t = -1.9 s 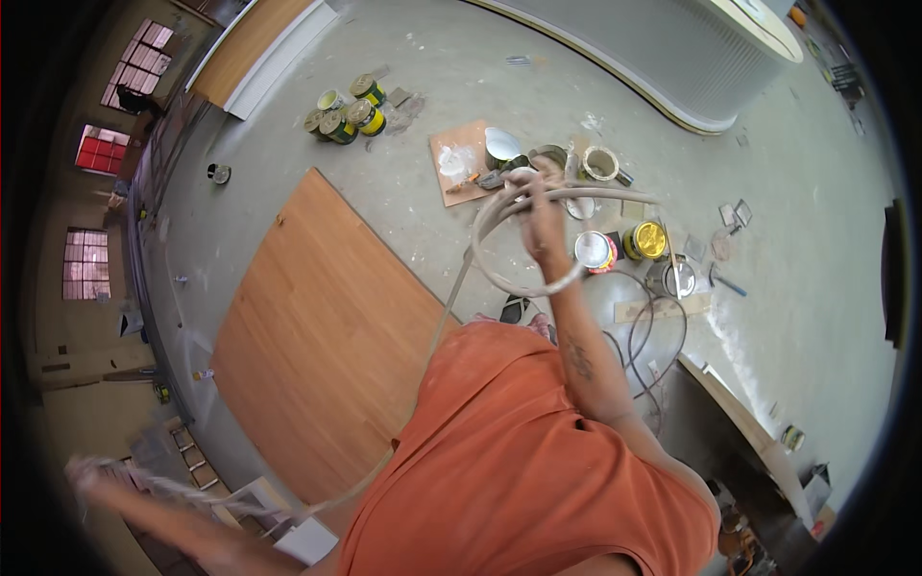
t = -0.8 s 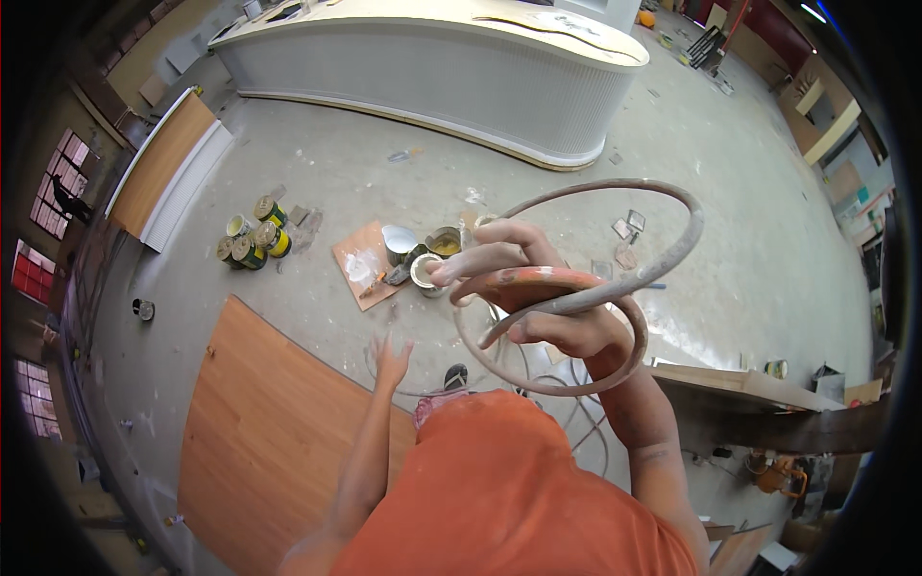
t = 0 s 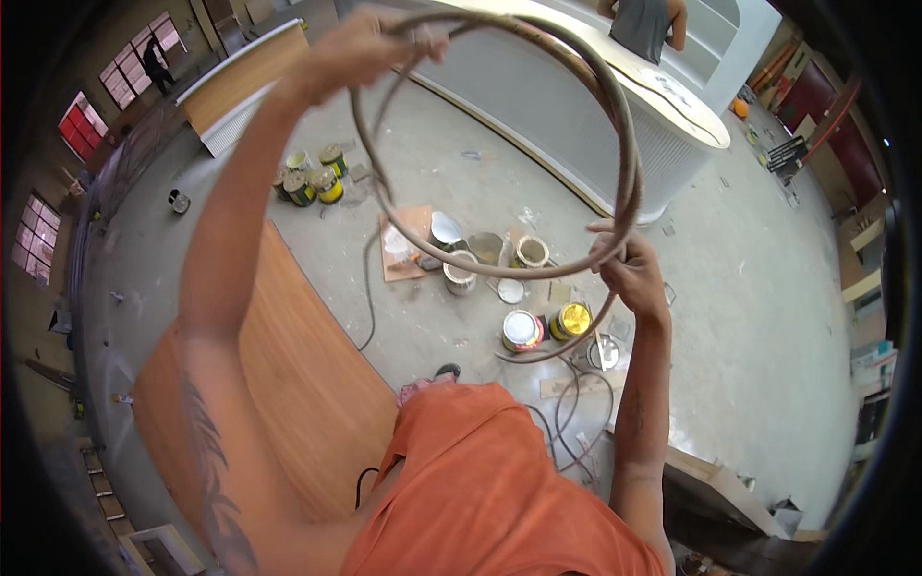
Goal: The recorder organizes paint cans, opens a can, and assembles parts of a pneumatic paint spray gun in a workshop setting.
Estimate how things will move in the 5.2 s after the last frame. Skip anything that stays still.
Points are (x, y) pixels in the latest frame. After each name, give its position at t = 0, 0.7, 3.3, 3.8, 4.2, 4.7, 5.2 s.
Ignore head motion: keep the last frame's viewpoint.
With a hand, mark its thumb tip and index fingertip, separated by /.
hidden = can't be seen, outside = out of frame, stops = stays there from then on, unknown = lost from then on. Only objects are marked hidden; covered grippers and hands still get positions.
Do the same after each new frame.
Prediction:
long air hose: (576, 158) (441, 184) (481, 211) (564, 222) (496, 222) (371, 268) (402, 346)
left hand: (443, 43)/(434, 57) (535, 53)/(520, 48) (89, 73)/(99, 69) (246, 99)/(245, 100) (296, 150)/(287, 157) (281, 129)/(280, 137) (353, 293)/(358, 296)
right hand: (593, 250)/(588, 237) (562, 320)/(537, 282) (622, 429)/(625, 423) (723, 516)/(742, 500) (776, 526)/(779, 517) (675, 539)/(677, 534) (541, 485)/(541, 483)

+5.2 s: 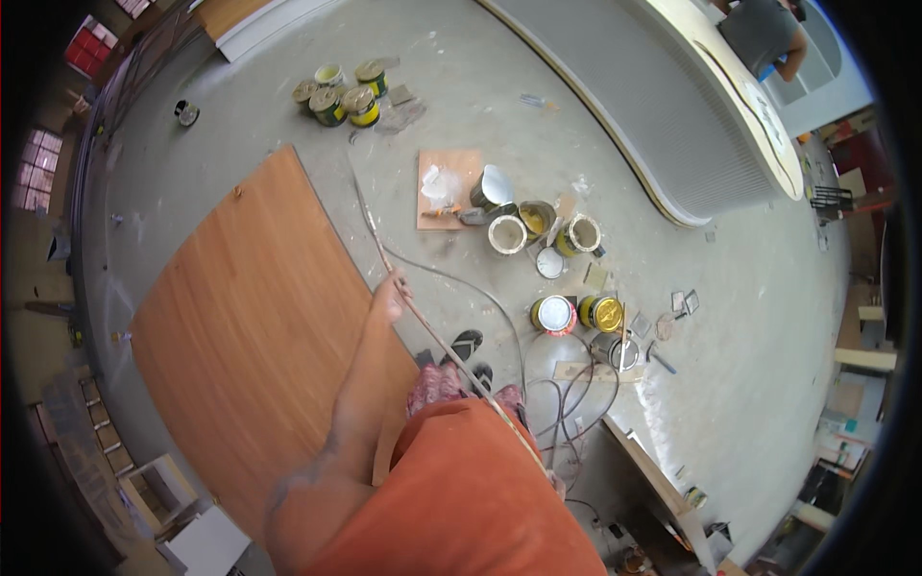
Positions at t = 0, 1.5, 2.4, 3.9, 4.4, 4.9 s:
long air hose: (439, 338) (474, 395) (445, 279) (362, 90) stops
left hand: (391, 276)/(397, 280) (441, 376)/(437, 369) (401, 405)/(402, 400) (350, 143)/(348, 146) (388, 46)/(388, 50) outside
right hand: (549, 487)/(549, 485) (522, 423)/(523, 415) (534, 372)/(535, 375) (485, 61)/(484, 67) outside outside

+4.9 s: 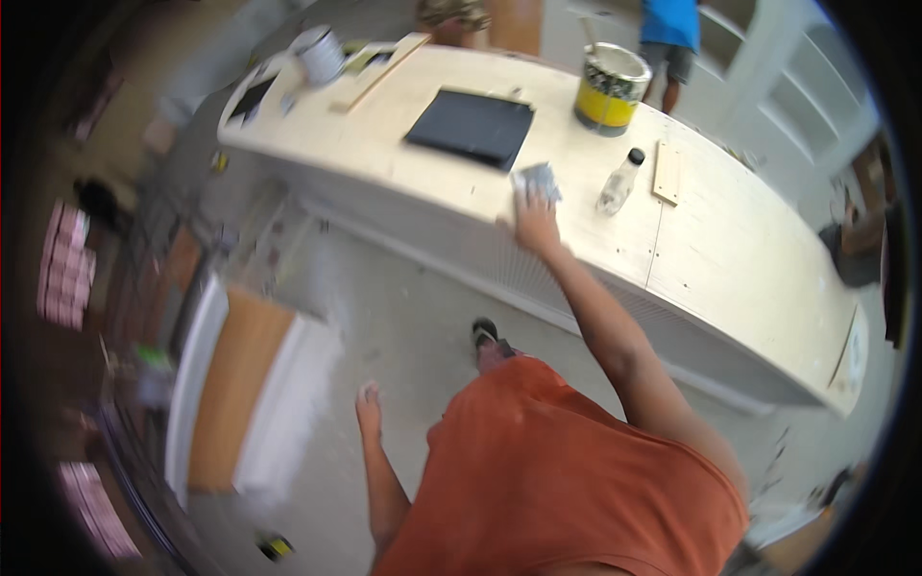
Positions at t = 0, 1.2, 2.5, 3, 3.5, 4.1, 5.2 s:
flat metal scraper: (536, 183) (556, 229) (442, 570) (442, 557) (458, 556) (459, 552) (439, 548)
left hand: (375, 382)/(375, 378) (544, 238)/(565, 220) (440, 551)/(435, 546) (495, 524)/(498, 516) (504, 514)/(511, 519) (489, 536)/(493, 531) (492, 564)/(495, 565)
right hand: (503, 215)/(523, 182) (423, 454)/(426, 452) (435, 560)/(438, 554) (437, 549)/(436, 541) (459, 549)/(459, 541) (459, 543)/(457, 536) (440, 541)/(441, 533)

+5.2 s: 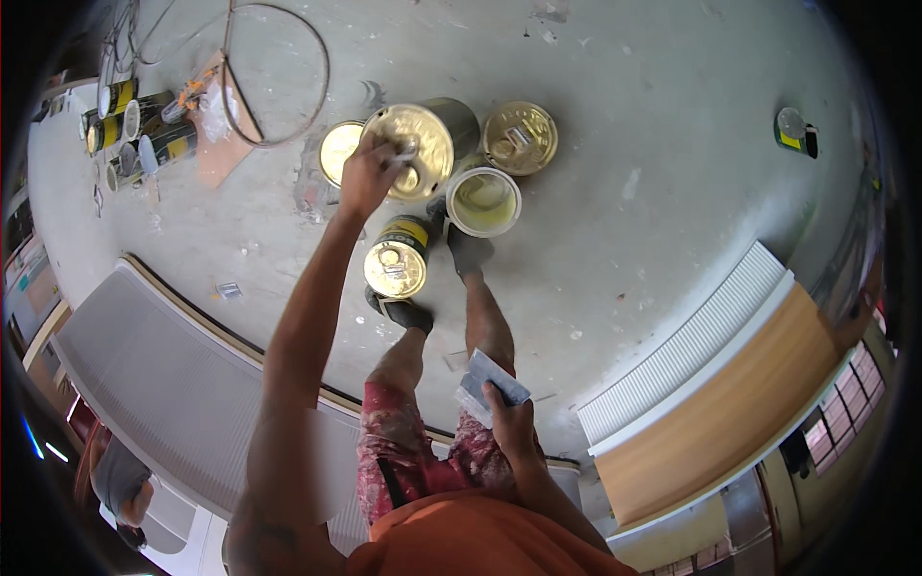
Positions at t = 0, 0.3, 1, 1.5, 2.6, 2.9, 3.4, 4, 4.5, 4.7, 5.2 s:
flat metal scraper: (491, 386) (483, 384) (426, 369) (374, 307) (346, 304) (347, 303) (350, 308) (342, 312) (344, 313) (346, 312) hidden
green and yellow paint can with dusty lid: (418, 144) (283, 237) (356, 333) (360, 317) (350, 312) stops
left hand: (400, 166)/(394, 156) (290, 289)/(288, 284) (354, 343)/(354, 335) (363, 327)/(348, 317) (343, 311)/(348, 298) (341, 315)/(346, 298) (352, 319)/(359, 303) (331, 322)/(344, 306) stops
right hand: (489, 384)/(486, 386) (478, 387)/(479, 384) (417, 373)/(429, 364) (368, 311)/(376, 297) (350, 303)/(352, 297) (350, 302)/(354, 296) (352, 313)/(352, 305) (347, 314)/(350, 306) (351, 321)/(349, 309) (355, 320)/(353, 310) (348, 319)/(344, 310)

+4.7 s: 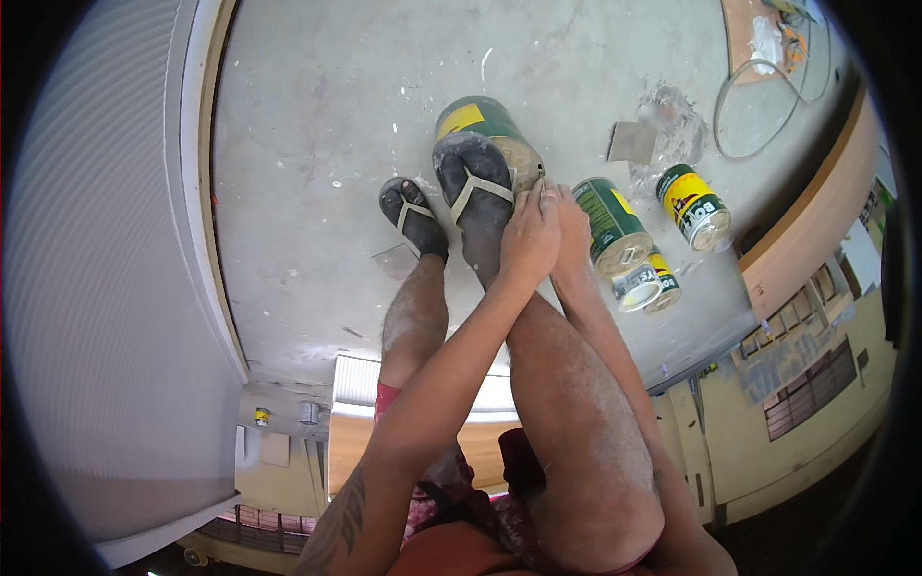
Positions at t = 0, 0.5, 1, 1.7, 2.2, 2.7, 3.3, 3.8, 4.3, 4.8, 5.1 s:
flat metal scraper: (545, 183) hidden hidden hidden (569, 191) (549, 178) (553, 178) (552, 170) (550, 180) stops
left hand: (549, 195)/(540, 181) (553, 188)/(553, 183) (542, 175)/(545, 173) (542, 179)/(543, 179) (547, 159)/(537, 151) (539, 174)/(549, 165) (542, 164)/(546, 163) (536, 160)/(544, 160) (540, 166)/(553, 168) (541, 162)/(550, 164) (539, 159)/(546, 159)
right hand: (536, 205)/(542, 189) (547, 201)/(552, 182) (539, 191)/(542, 181) (538, 187)/(540, 181) (561, 193)/(561, 182) (550, 190)/(552, 179) (554, 183)/(557, 176) (556, 182)/(562, 182) (548, 174)/(556, 174) (550, 178)/(560, 180) (547, 176)/(552, 162)

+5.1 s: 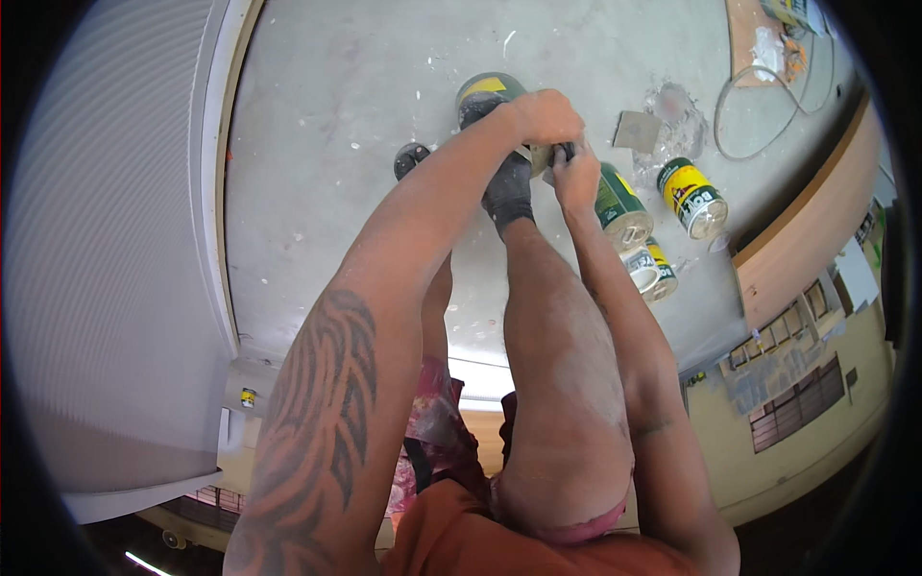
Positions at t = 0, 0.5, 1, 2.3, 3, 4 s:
flat metal scraper: (563, 151) (562, 147) (567, 163) (557, 170) (556, 157) (549, 185)
green and yellow paint can with dusty lid: (501, 115) (511, 123) (510, 138) (507, 130) (513, 122) (514, 131)
left hand: (554, 132)/(560, 133) (546, 105)/(544, 102) (529, 114)/(532, 108) (555, 153)/(559, 152) (559, 143)/(562, 144) (538, 130)/(540, 130)
right hand: (561, 149)/(565, 137) (564, 160)/(563, 151) (570, 173)/(568, 163) (558, 164)/(562, 157) (557, 154)/(561, 149) (545, 192)/(552, 196)

